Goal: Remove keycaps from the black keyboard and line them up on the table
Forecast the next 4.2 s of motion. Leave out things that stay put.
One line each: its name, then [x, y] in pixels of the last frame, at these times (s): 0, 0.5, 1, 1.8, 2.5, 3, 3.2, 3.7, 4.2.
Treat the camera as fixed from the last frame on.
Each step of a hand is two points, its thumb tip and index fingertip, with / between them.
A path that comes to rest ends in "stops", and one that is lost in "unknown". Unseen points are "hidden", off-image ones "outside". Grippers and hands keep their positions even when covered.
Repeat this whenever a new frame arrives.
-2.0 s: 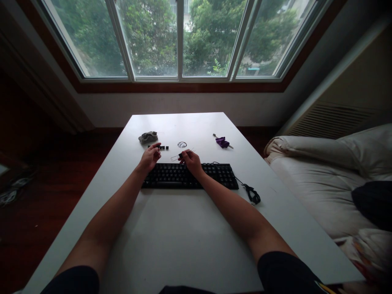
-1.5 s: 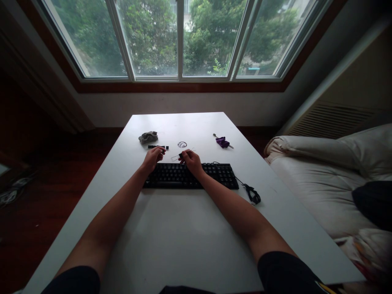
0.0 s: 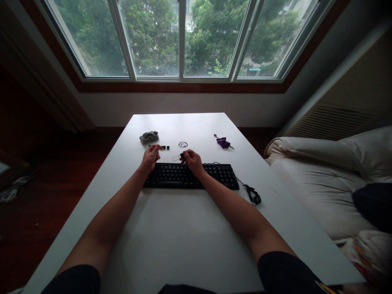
black keycap: [159, 151] [160, 147] [169, 146] stops
left hand: [159, 146]/[160, 148] [161, 149]/[161, 145] [171, 147]/[171, 144] [173, 149]/[173, 146] [171, 149]/[171, 146] [174, 153]/[175, 152] [178, 163]/[179, 161] [178, 164]/[179, 164] [176, 164]/[176, 163]
right hand: [184, 152]/[183, 156] [184, 152]/[183, 156] [184, 152]/[183, 157] [183, 153]/[182, 157] [183, 153]/[182, 157] [188, 150]/[187, 151] [189, 151]/[189, 148] [183, 154]/[181, 152] [183, 154]/[182, 151]

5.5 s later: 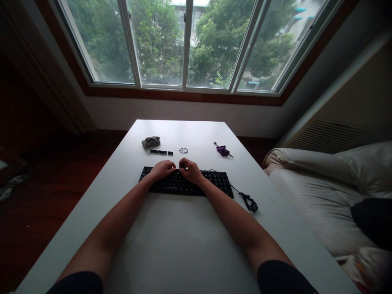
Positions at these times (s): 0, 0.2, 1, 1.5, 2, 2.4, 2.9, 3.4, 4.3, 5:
left hand: [176, 169]/[176, 169] [176, 169]/[176, 169] [180, 171]/[181, 169] [179, 169]/[180, 167] [179, 168]/[181, 166] [179, 168]/[181, 163] [179, 169]/[183, 166] stops
right hand: [181, 169]/[179, 167] [181, 165]/[181, 165] [185, 161]/[186, 163] [185, 159]/[185, 161] [185, 159]/[186, 161] [185, 158]/[186, 161] [187, 157]/[187, 160] [188, 157]/[188, 160] [187, 158]/[187, 160] [185, 159]/[186, 161]

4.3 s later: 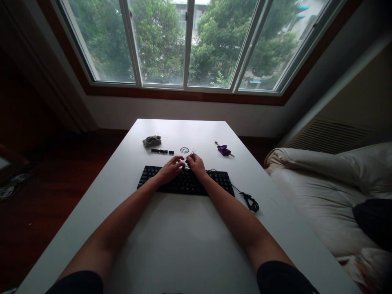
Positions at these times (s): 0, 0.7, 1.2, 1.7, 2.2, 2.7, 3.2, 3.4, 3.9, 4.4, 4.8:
black keycap: [185, 165] [183, 162] [180, 162] [175, 156] [178, 151] stops
left hand: [181, 170]/[185, 168] [181, 168]/[184, 166] [179, 165]/[182, 162] [175, 159]/[176, 157] [178, 153]/[179, 152] [177, 153]/[178, 151] [176, 154]/[177, 151] [177, 153]/[178, 150] [181, 167]/[182, 166] stops
right hand: [188, 157]/[188, 159] [186, 158]/[187, 160] [189, 156]/[189, 158] [189, 156]/[189, 159] [189, 157]/[189, 159] [189, 157]/[189, 159] [189, 157]/[189, 159] [190, 156]/[189, 158] [195, 153]/[193, 156] [185, 159]/[185, 161] [187, 159]/[186, 162]

